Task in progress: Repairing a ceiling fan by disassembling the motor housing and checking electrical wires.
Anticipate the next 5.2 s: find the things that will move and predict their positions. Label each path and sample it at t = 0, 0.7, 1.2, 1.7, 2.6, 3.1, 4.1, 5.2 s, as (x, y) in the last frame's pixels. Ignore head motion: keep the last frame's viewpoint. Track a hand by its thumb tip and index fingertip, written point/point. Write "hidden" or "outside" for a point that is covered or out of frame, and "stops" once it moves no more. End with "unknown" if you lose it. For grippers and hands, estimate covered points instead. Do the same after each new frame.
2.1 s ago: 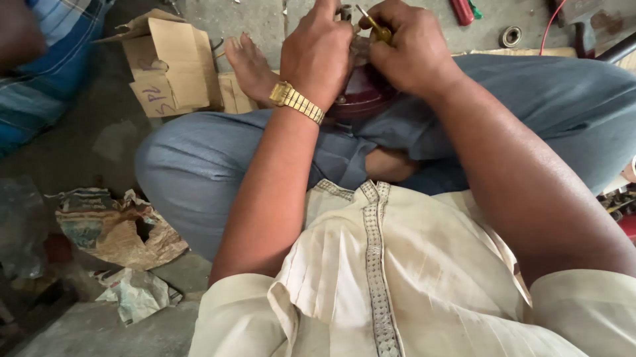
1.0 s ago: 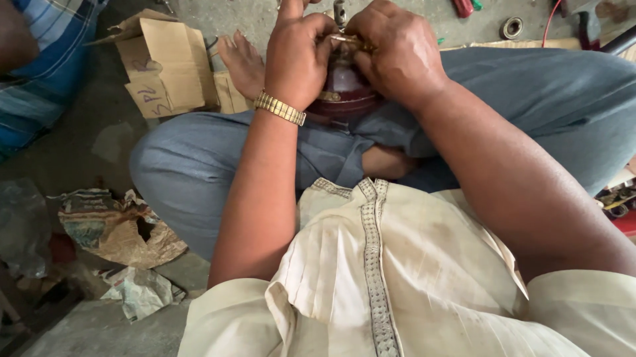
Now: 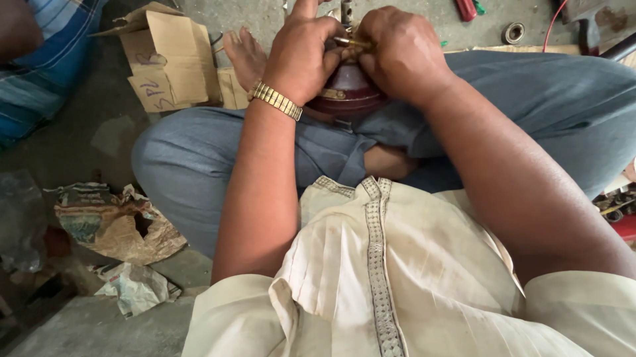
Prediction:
yellow tester screwdriver: (362, 45) (370, 38) (378, 33) (377, 36) (379, 31) stops
left hand: (340, 55)/(337, 35) (340, 46)/(333, 35) (344, 42)/(332, 35) (340, 42)/(331, 35) (345, 43)/(334, 34) (340, 34)/(333, 36) (345, 46)/(336, 35) (343, 35)/(336, 30)
right hand: (364, 58)/(366, 34) (370, 46)/(364, 31) (376, 44)/(368, 17) (375, 46)/(366, 21) (375, 45)/(374, 30) (374, 46)/(371, 31) (370, 44)/(372, 21) (382, 39)/(385, 18)

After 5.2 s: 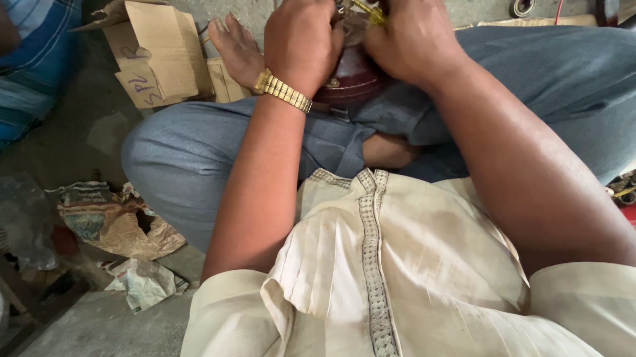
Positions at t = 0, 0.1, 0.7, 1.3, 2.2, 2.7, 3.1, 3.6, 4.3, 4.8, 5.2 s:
yellow tester screwdriver: (376, 14) (385, 13) (396, 31) (388, 30) (377, 28) (374, 31) (373, 33) (370, 36) (379, 34) (376, 39) hidden
left hand: (338, 24)/(329, 19) (338, 23)/(329, 20) (337, 24)/(332, 25) (336, 23)/(330, 22) (332, 25)/(325, 23) (329, 28)/(323, 27) (328, 30)/(320, 28) (330, 31)/(319, 28) (342, 35)/outside (348, 33)/(332, 0) (349, 31)/(330, 11)
right hand: (379, 27)/(381, 4) (387, 27)/(392, 14) (389, 40)/(386, 28) (360, 29)/(390, 23) (368, 36)/(383, 17) (359, 39)/(386, 31) (355, 38)/(384, 32) (352, 46)/(378, 23) (381, 47)/(375, 26) (384, 49)/(371, 32) (395, 53)/(371, 22)

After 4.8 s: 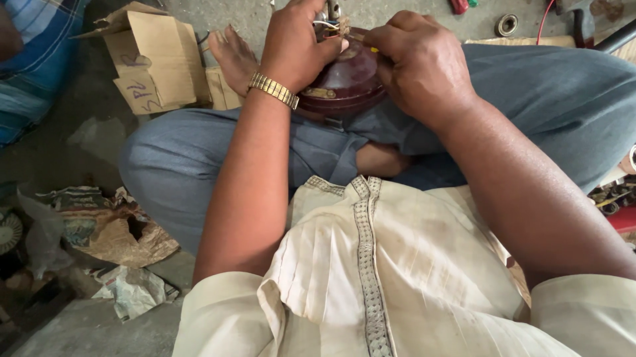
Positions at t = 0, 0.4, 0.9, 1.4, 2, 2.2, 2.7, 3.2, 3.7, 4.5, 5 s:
maroon ceiling fan motor housing: (344, 75) (341, 75) (341, 80) (340, 82) (335, 84) (339, 84) (342, 84) (345, 79) (340, 80) (339, 31) (316, 17)
yellow tester screwdriver: (373, 49) hidden hidden hidden hidden hidden hidden (376, 27) hidden hidden hidden
left hand: (345, 42)/(330, 11) (346, 40)/(328, 21) (343, 43)/(323, 29) (339, 47)/outside (336, 47)/outside (341, 40)/outside (343, 41)/outside (322, 43)/outside (296, 34)/(290, 0) (296, 2)/(297, 7) outside
right hand: (380, 59)/(368, 42) (391, 63)/(368, 33) (382, 65)/(367, 35) (375, 58)/(377, 46) (373, 69)/(367, 45) (368, 51)/(364, 43) (364, 58)/(368, 46) (385, 38)/(383, 20) (343, 38)/(351, 9) (332, 4)/outside (320, 13)/outside

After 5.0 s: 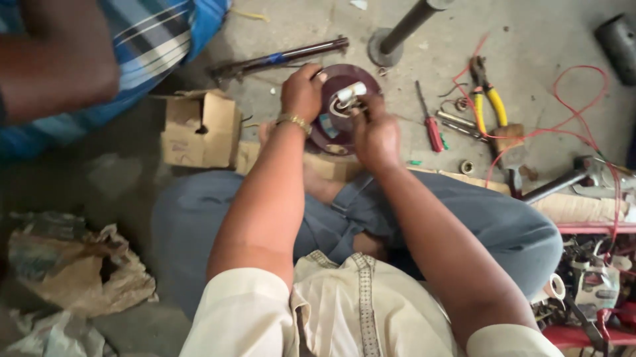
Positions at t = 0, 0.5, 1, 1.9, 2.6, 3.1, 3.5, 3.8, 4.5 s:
maroon ceiling fan motor housing: (344, 109) (359, 108) (431, 134) stops
yellow tester screwdriver: hidden (419, 129) (458, 164) stops
red test lead wires: (556, 129) (556, 129) (556, 129) (446, 161) (463, 260) (454, 270) (437, 241) (481, 265) (463, 260)
left hand: (324, 75)/(321, 67) (331, 71)/(332, 63) (292, 75)/(294, 95) (384, 46)/(382, 71) (500, 223)/(513, 208) (470, 309)/(463, 311) (417, 270)/(410, 282) (559, 325)/(584, 286) (534, 300)/(548, 291)
right hand: (356, 113)/(362, 98) (395, 129)/(420, 97) (632, 209)/outside outside outside (518, 327)/(523, 254) (540, 294)/(536, 283) (494, 265)/(496, 262) (534, 279)/(547, 280)

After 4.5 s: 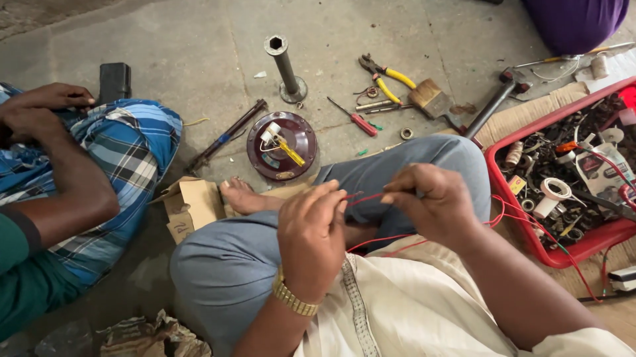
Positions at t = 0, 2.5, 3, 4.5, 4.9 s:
red test lead wires: (368, 213) (283, 282) (293, 268) (303, 283) (359, 284)
socket test board with bulb holder: hidden outside (599, 170) (579, 165) (579, 165)
small orange plug: (566, 147) (566, 147) (566, 147) outside hidden
left hand: (344, 202)/(343, 192) (185, 198)/(207, 204) (207, 210)/(208, 212) (277, 205)/(270, 198) (301, 198)/(292, 191)
right hand: (388, 194)/(396, 190) outside (580, 207)/(589, 208) outside (555, 141)/(554, 145)

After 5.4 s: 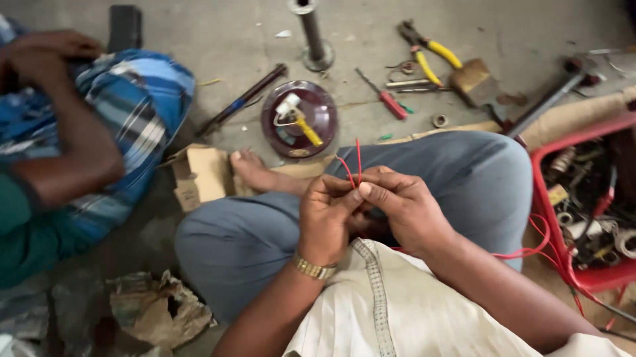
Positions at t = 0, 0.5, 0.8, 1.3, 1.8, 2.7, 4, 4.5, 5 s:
maroon ceiling fan motor housing: (299, 119) (299, 119) (299, 119) (278, 124) (273, 126) (268, 125) stops
yellow tester screwdriver: (308, 132) (308, 132) (291, 139) (277, 129) (264, 126) (256, 128) stops
red test lead wires: (355, 178) (342, 214) (413, 158) (353, 164) (335, 163) (288, 123) (288, 126) stops
left hand: (358, 190)/(348, 189) (308, 173)/(294, 161) (307, 147)/(309, 148) (279, 128)/(290, 142) (261, 128)/(276, 141) (251, 133)/(269, 147) stops
right hand: (365, 190)/(354, 181) (394, 108)/(393, 111) (417, 3)/(411, 1) (327, 89)/(333, 86) (313, 118)/(315, 114) (303, 131)/(301, 123) stops

